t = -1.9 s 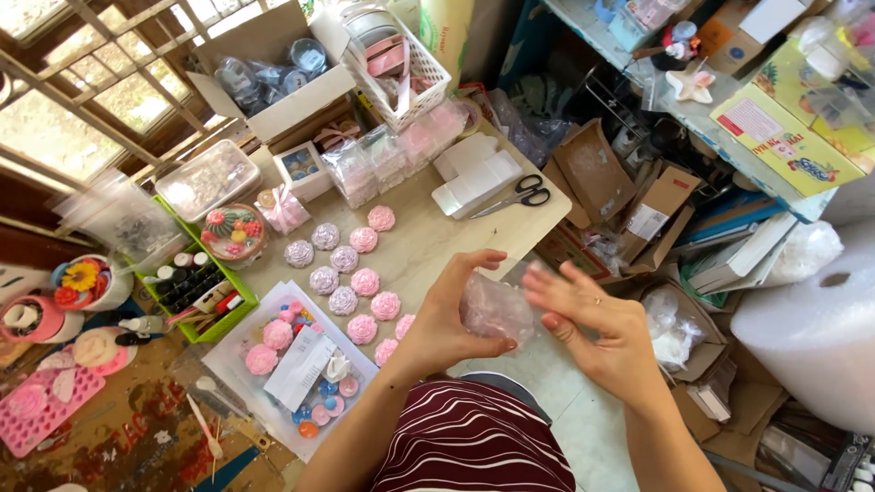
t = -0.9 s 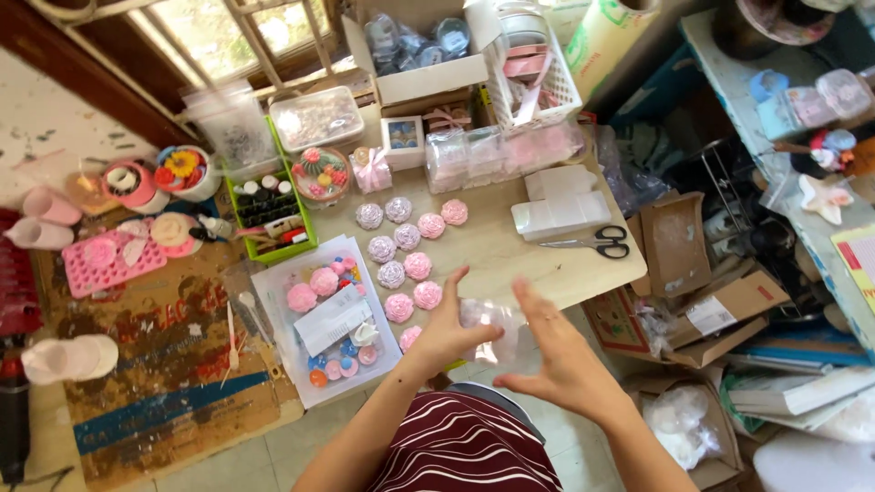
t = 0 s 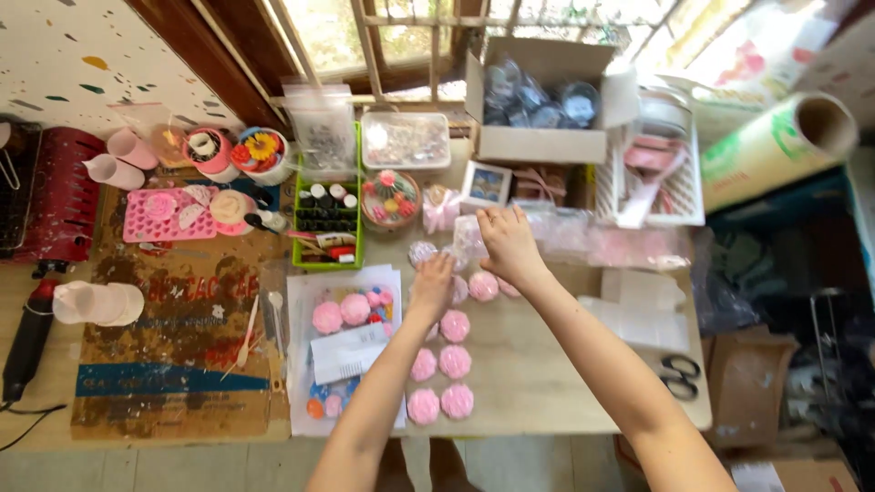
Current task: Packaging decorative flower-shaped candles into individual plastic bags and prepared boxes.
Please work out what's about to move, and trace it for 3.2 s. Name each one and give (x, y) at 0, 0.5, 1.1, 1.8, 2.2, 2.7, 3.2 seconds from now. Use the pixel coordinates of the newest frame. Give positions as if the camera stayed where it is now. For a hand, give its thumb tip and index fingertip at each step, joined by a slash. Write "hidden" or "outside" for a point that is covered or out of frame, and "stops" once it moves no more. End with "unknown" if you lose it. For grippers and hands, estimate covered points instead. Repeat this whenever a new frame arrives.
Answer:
clear box with flower candle: (472, 239) (473, 223) (482, 219) (487, 233) stops
small gift box with pink ribbon: (440, 209) (440, 209) (440, 209) (460, 208) (493, 211) stops
left hand: (450, 279)/(452, 257) (454, 268)/(454, 249) (461, 271)/(452, 246) (456, 232)/(459, 174) (482, 231)/(493, 182) (476, 201)/(472, 192) (477, 207)/(492, 207)
right hand: (486, 258)/(481, 212) (479, 229)/(475, 195) (470, 241)/(472, 207) (546, 453)/(550, 431) (561, 464)/(572, 443) outside/(572, 480) outside

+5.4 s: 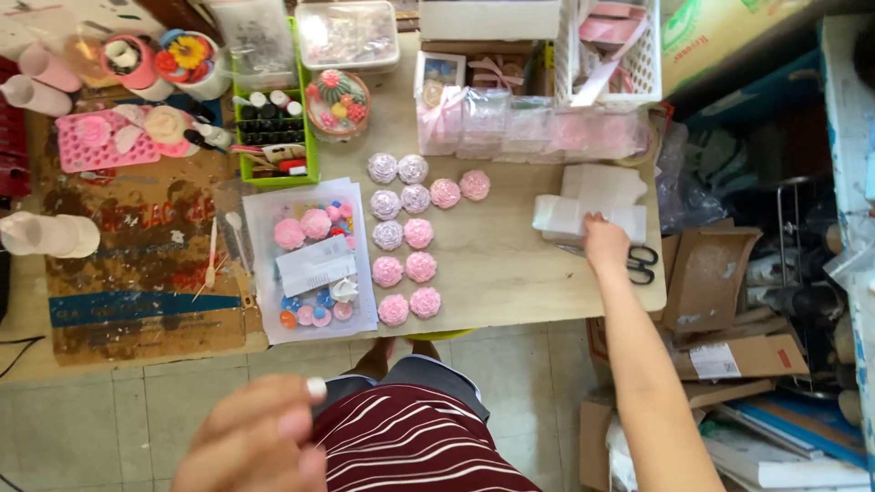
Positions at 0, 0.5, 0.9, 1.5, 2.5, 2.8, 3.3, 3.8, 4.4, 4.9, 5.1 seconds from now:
flat clear plastic folding box: (588, 220) (582, 224) (520, 301) (437, 419) (494, 458) (530, 482) outside outside (782, 357) (753, 304) (867, 336)
right hand: (587, 230)/(589, 214) (616, 227)/(608, 213) (522, 333)/(526, 312) (535, 398)/(541, 370) outside/(581, 484) outside/(618, 485) outside outside (791, 380)/(789, 374) (766, 333)/(772, 332) outside

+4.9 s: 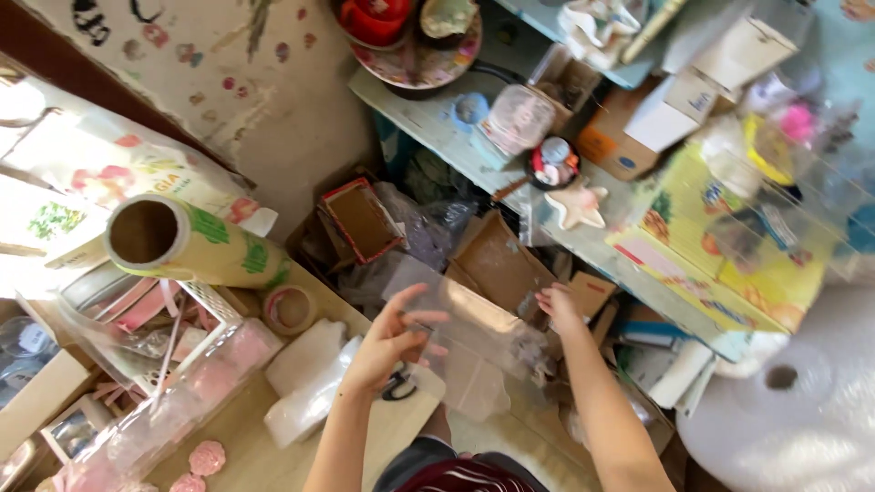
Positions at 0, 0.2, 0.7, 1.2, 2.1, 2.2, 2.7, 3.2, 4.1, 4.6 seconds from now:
flat clear plastic folding box: (465, 335) (486, 345) (546, 380) (600, 395) (634, 411) (636, 420) (630, 440) (660, 427) (598, 430) (603, 411)
left hand: (420, 337)/(419, 287) (439, 336)/(450, 288) (514, 372)/(545, 327) (570, 393)/(591, 343) (618, 364)/(643, 331) (617, 368)/(641, 334) (632, 376)/(638, 355) (665, 368)/(650, 343) (671, 347)/(677, 356) (617, 374)/(627, 364)
right hand: (546, 285)/(548, 279) (550, 273)/(543, 264) (565, 302)/(556, 295) (601, 305)/(601, 302) (649, 339)/(652, 324) (650, 339)/(647, 325) (678, 334)/(666, 306) (702, 319)/(686, 299) (694, 349)/(690, 337) (654, 329)/(649, 301)

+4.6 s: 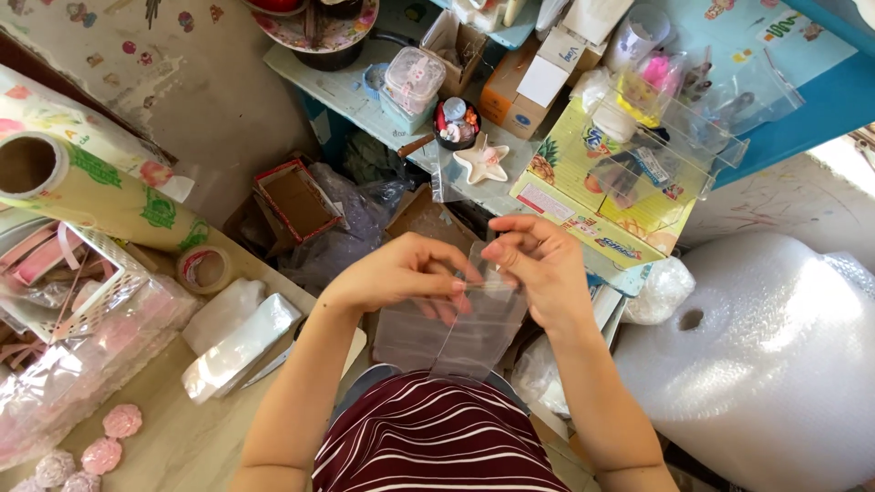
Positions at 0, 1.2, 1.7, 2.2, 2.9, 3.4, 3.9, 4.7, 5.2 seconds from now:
left hand: (458, 283)/(476, 280) (497, 245)/(479, 185) (499, 246)/(476, 188) (499, 250)/(478, 179) (502, 248)/(481, 178) (506, 247)/(487, 184) (506, 252)/(491, 182) (503, 253)/(492, 189) (509, 255)/(495, 191)
right hand: (495, 246)/(497, 226) (490, 277)/(483, 261) (488, 277)/(480, 263) (490, 276)/(484, 262) (492, 276)/(485, 260) (493, 276)/(485, 266) (498, 278)/(490, 268) stops

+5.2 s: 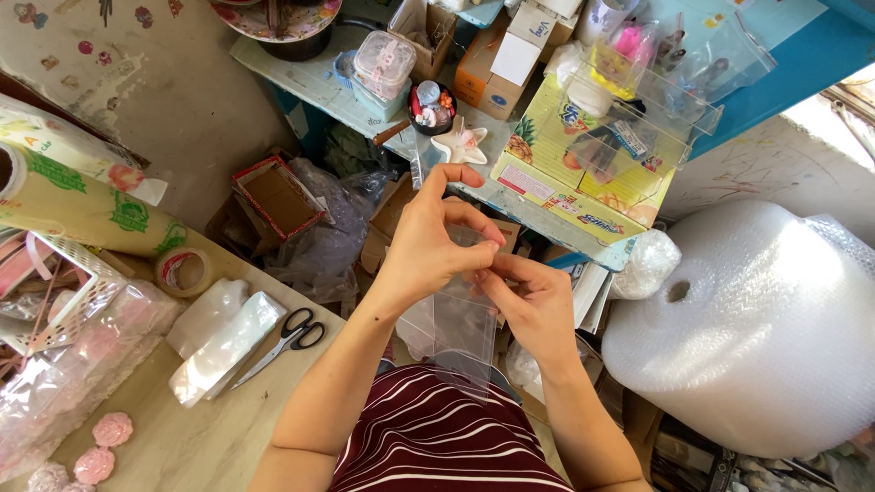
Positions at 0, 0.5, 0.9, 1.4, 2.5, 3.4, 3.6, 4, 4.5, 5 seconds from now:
flat clear plastic folding box: (454, 312) (456, 313) (459, 303) (482, 280) (468, 293) (480, 321) (470, 318) (472, 271) (457, 240) (443, 240)
thin clear protective film: hidden hidden hidden hidden hidden (486, 287) (500, 294) (515, 282) (515, 252) (508, 262)
left hand: (492, 246)/(476, 181) (491, 248)/(479, 184) (475, 237)/(469, 170) (477, 232)/(458, 177) (480, 235)/(476, 209) (454, 213)/(460, 174) (434, 202)/(444, 160) (383, 189)/(379, 138) (337, 184)/(309, 160) (398, 275)/(437, 284)
right hand: (485, 273)/(477, 264) (486, 273)/(479, 263) (494, 268)/(487, 251) (512, 236)/(532, 229) (495, 254)/(486, 254) (494, 306)/(500, 312) (525, 308)/(532, 308) (536, 308)/(547, 296) (506, 295)/(501, 273) (553, 263)/(549, 263)

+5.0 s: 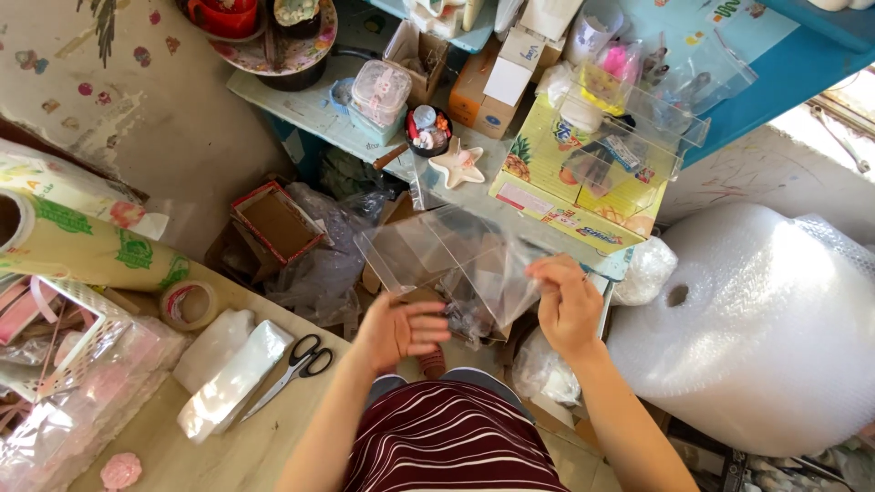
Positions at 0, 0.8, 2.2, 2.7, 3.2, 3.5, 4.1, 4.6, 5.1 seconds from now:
flat clear plastic folding box: (437, 256) (444, 262) (429, 273) (445, 325) (444, 311) (434, 316) (425, 310) (438, 295) (436, 301)
thin clear protective film: (502, 273) (527, 265) (505, 302) (476, 295) (480, 316) (474, 300) (483, 308) (466, 302) (521, 300)
left hand: (396, 291)/(435, 298) (422, 282)/(434, 265) (402, 283)/(409, 270) (428, 285)/(463, 281) (413, 279)/(432, 273) (406, 278)/(420, 271) (407, 288)/(422, 276) (419, 300)/(421, 275) (404, 278)/(415, 263)
right hand: (546, 272)/(542, 273) (568, 269)/(567, 272) (539, 262)/(510, 286) (462, 311)/(453, 324) (505, 309)/(487, 301) (490, 305)/(508, 310) (502, 300)/(482, 286) (471, 289)/(478, 290) (531, 261)/(528, 260)

